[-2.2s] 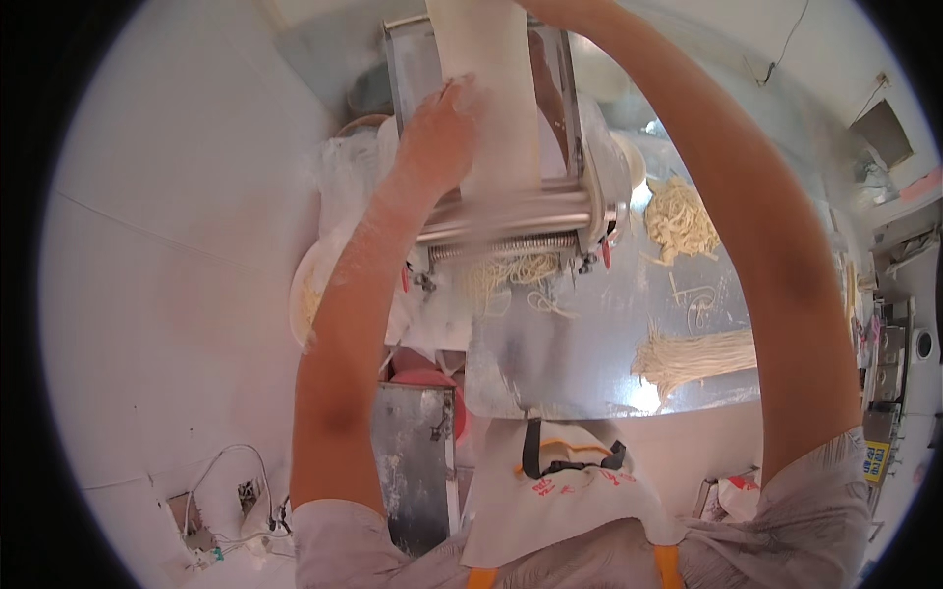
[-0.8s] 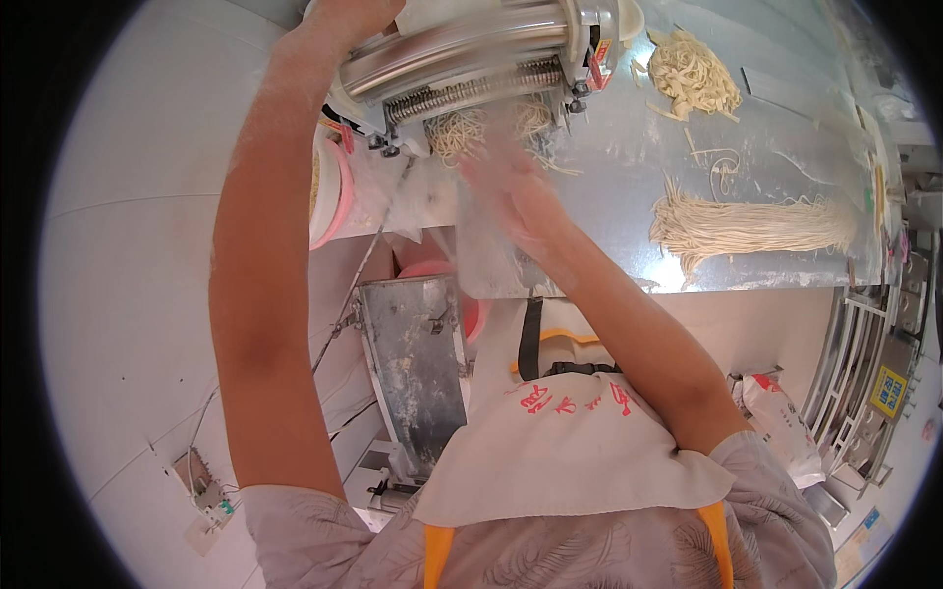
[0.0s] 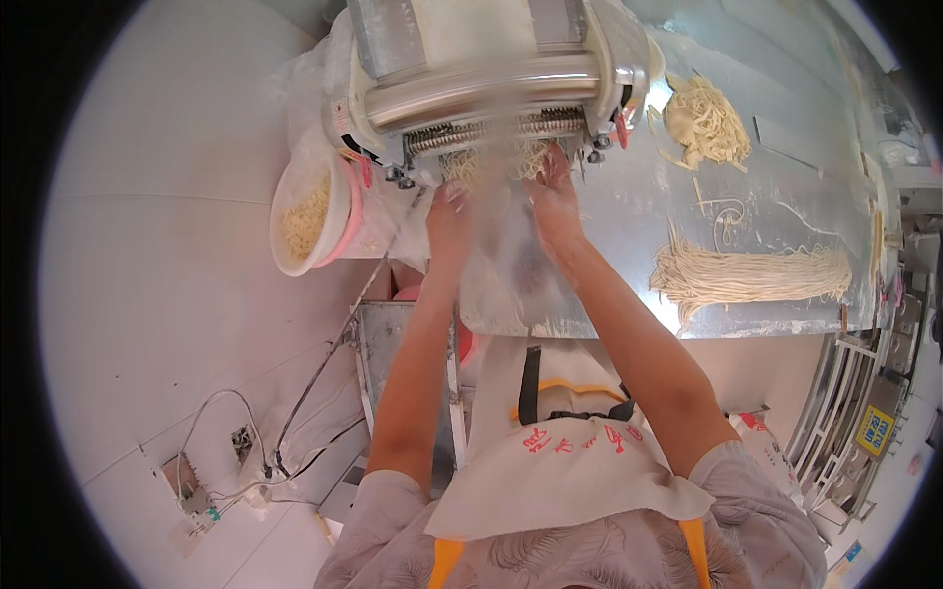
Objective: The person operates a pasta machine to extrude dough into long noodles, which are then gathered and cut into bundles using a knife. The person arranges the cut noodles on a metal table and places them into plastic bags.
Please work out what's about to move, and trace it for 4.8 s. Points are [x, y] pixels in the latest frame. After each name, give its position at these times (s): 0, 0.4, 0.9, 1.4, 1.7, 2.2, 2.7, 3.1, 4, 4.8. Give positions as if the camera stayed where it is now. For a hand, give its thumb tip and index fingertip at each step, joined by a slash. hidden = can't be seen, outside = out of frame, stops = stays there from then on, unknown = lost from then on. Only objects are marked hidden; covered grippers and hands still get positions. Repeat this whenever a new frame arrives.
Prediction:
flat dough sheet: [474, 29] [474, 29] [474, 29] [474, 29] [474, 29] [474, 29] [490, 8] [485, 5] [488, 15] [488, 30]
bundle of long noodles: hidden hidden [499, 167] [506, 161] [505, 173] [505, 181] [509, 179] [514, 187] [517, 205] [520, 228]
small clump of noodle scraps: [498, 163] [524, 165] [546, 161] stops
left hand: [468, 201]/[462, 182] [498, 165]/[495, 147] [514, 216]/[520, 205] [528, 170]/[529, 168] [525, 192]/[530, 196] [524, 283]/[522, 281] [485, 1]/outside [502, 15]/outside [503, 19]/outside [507, 38]/outside
right hand: [522, 182]/[547, 143] [520, 168]/[525, 144] [491, 173]/[510, 184] [501, 203]/[504, 214] [534, 202]/[557, 188] [496, 218]/[502, 226] [502, 230]/[510, 251] [510, 251]/[521, 271] [520, 300]/[527, 303] [531, 340]/[538, 346]

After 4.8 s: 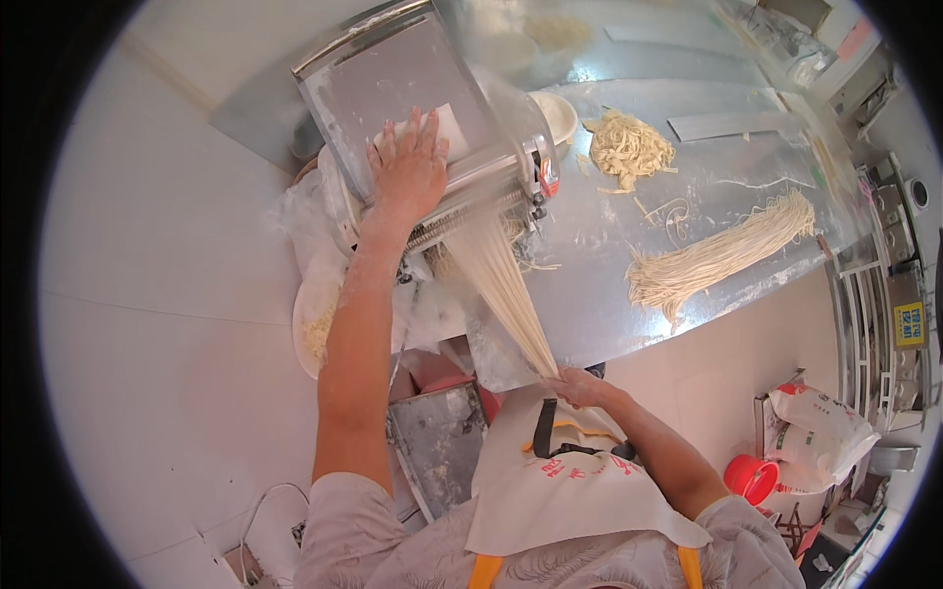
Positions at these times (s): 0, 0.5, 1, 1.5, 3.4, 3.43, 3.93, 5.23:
bundle of long noodles: [504, 294] [517, 307] [525, 312] [513, 320] [525, 353] [526, 354] [531, 363] [694, 303]
left hand: [443, 146]/[430, 116] [482, 274]/[467, 270] [487, 232]/[507, 225] [486, 246]/[500, 253] [524, 329]/[534, 336] [524, 330]/[535, 337] [535, 350]/[544, 358] [559, 294]/[569, 292]
right hand: [543, 383]/[552, 388] [557, 406]/[566, 403] [575, 427]/[586, 420] [581, 438]/[601, 432] [665, 478]/[675, 466] [666, 478]/[676, 466] [678, 489]/[688, 475] [830, 280]/[837, 282]

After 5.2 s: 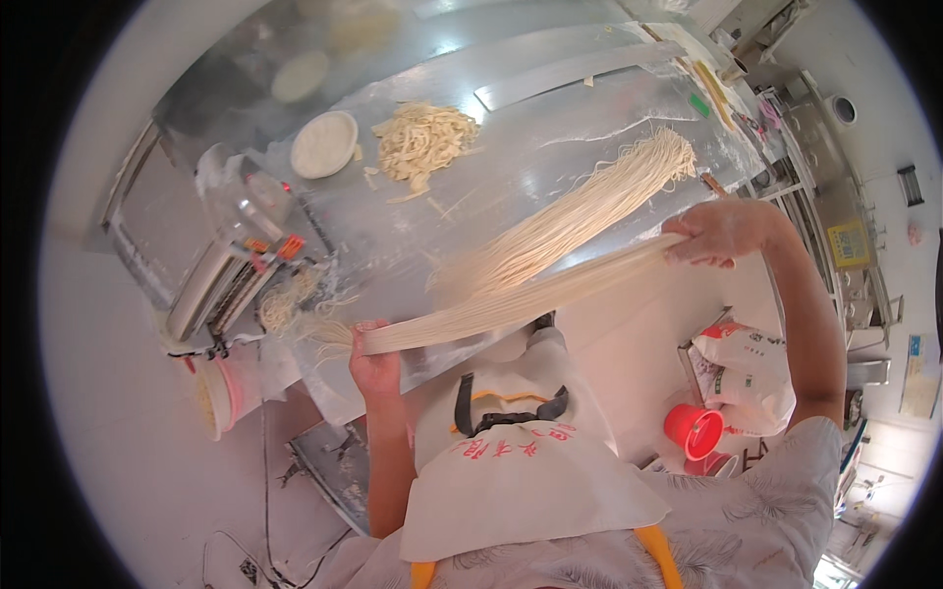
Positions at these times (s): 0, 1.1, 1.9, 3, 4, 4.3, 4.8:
bundle of long noodles: [508, 305] [576, 233] stops
small clump of noodle scraps: [290, 302] [290, 302] [297, 278] [406, 210] stops
cleaver with wooden handle: [707, 177] [707, 177] [707, 177] [707, 177] [711, 152] [649, 181] [652, 174]
left hand: [355, 329]/[362, 326] [319, 332]/[297, 337] [326, 275]/[306, 264] [506, 205]/[492, 176] [612, 235]/[585, 186] [603, 234]/[581, 189] [600, 235]/[579, 191]
right hand: [670, 264]/[693, 260] [559, 166]/[549, 162] [327, 157]/[325, 164] [704, 204]/[708, 191] [714, 181]/[717, 185] [666, 212]/[669, 208] [669, 207]/[672, 201]

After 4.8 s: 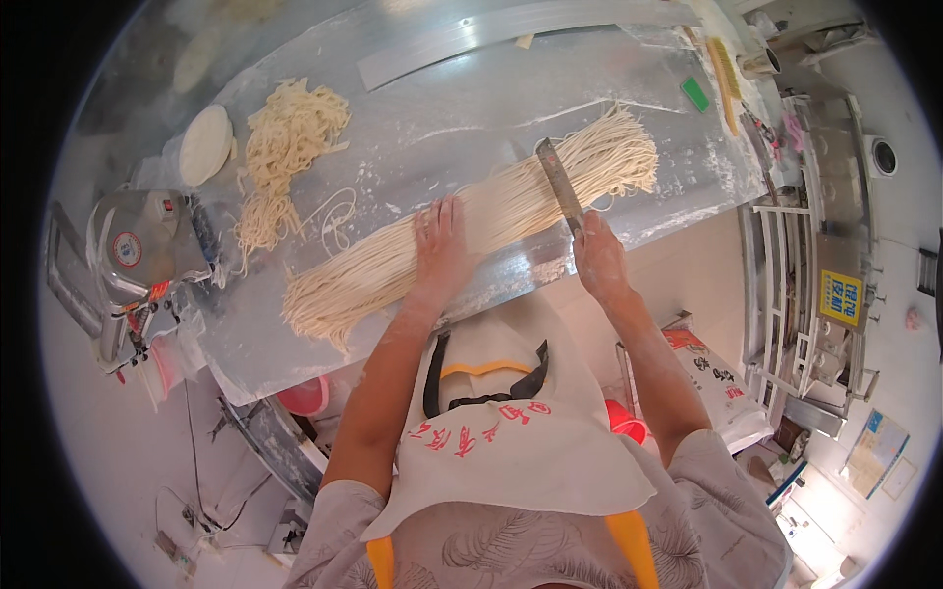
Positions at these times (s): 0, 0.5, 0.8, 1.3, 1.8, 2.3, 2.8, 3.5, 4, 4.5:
bundle of long noodles: [479, 225] [479, 225] [479, 225] [479, 225] [479, 225] [365, 269] [361, 268] [371, 271] [368, 267] [359, 239]
cleaver with wooden handle: [561, 188] [504, 220] [504, 224] [489, 223] [482, 215] [528, 213] [684, 202] [687, 165] stops
left hand: [481, 254]/[456, 198] [476, 260]/[448, 202] [478, 260]/[451, 200] [476, 256]/[452, 201] [468, 252]/[453, 209] [446, 234]/[424, 201] [442, 230]/[423, 200] [448, 244]/[440, 223] [440, 231]/[430, 209] [416, 195]/[392, 162]
right hand: [581, 234]/[588, 225] [526, 260]/[536, 251] [521, 265]/[531, 258] [513, 274]/[516, 258] [500, 258]/[508, 243] [529, 262]/[544, 253] [671, 228]/[685, 218] [561, 254]/[560, 249] [434, 246]/[434, 227] [477, 221]/[479, 210]

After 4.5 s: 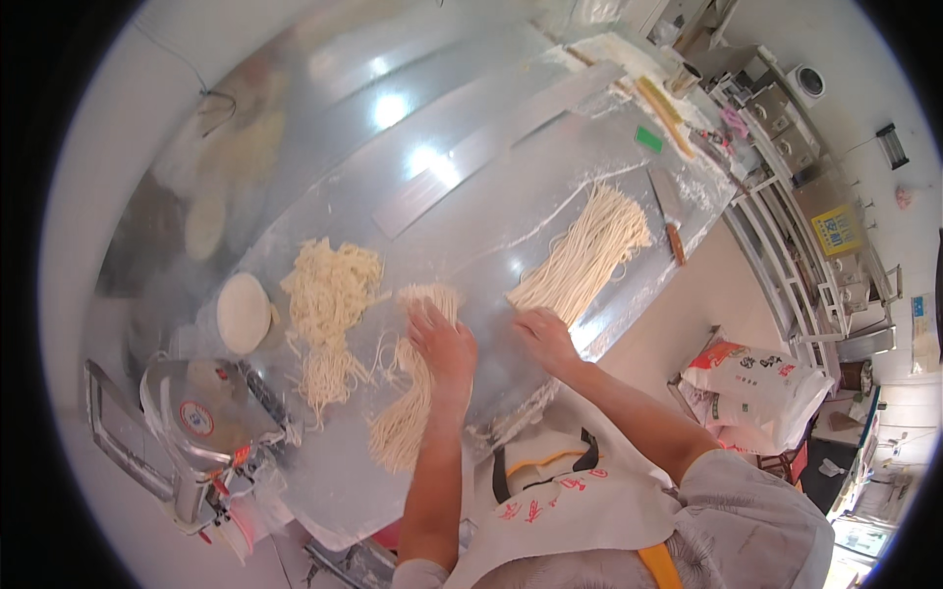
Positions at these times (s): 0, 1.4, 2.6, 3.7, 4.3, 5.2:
bundle of long noodles: [417, 375] [418, 396] stops
clear plastic bag: hidden hidden [160, 333] [419, 285] [504, 261] [457, 280]
left hand: [458, 323]/[427, 301] [513, 255]/[483, 228] [388, 485]/[328, 487] [406, 325]/[351, 324] [472, 277]/[468, 268] [472, 325]/[446, 316]
right hand: [520, 327]/[517, 318] [543, 250]/[538, 250] [175, 324]/[167, 324] [470, 349]/[471, 299] [544, 192]/[546, 196] [468, 262]/[449, 254]

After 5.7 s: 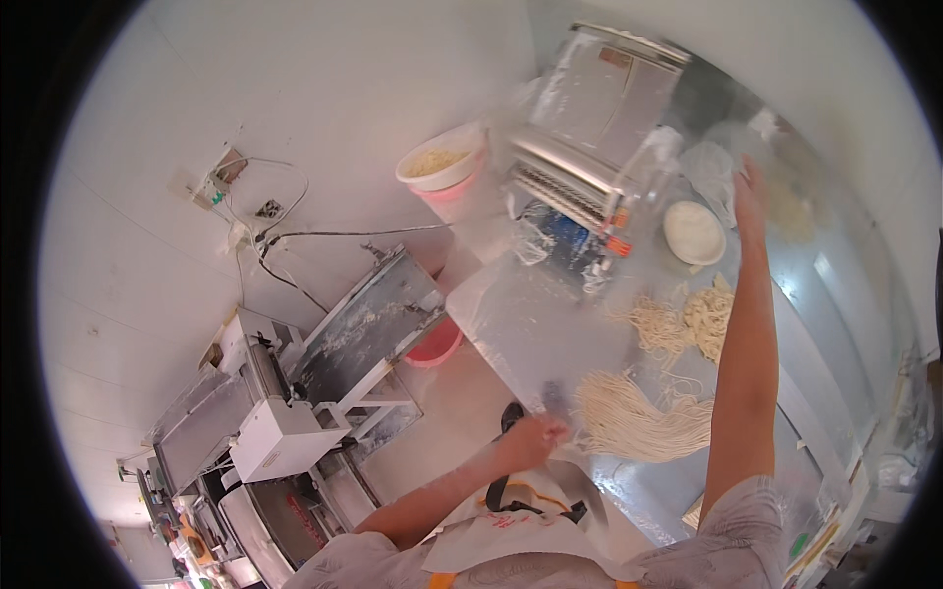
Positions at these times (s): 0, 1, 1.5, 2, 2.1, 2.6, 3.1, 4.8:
clear plastic bag: [710, 174] hidden hidden [674, 192] stops
clear plastic bag: hidden [416, 115] [479, 289] [582, 498] [604, 514] [677, 509] [733, 489] [761, 466]
left hand: [556, 435]/[557, 429] [376, 133]/[382, 129] [392, 281]/[399, 284] [550, 439]/[563, 440] [578, 441]/[593, 427] [658, 462]/[662, 454] [735, 460]/[730, 460] [689, 418]/[688, 383]
right hand: [726, 180]/[732, 166] [527, 338]/[526, 336] [518, 288]/[556, 256] [647, 525]/[651, 516] [661, 539]/[660, 531] [712, 548]/[716, 544] [761, 507]/[754, 503] [688, 479]/[690, 473]

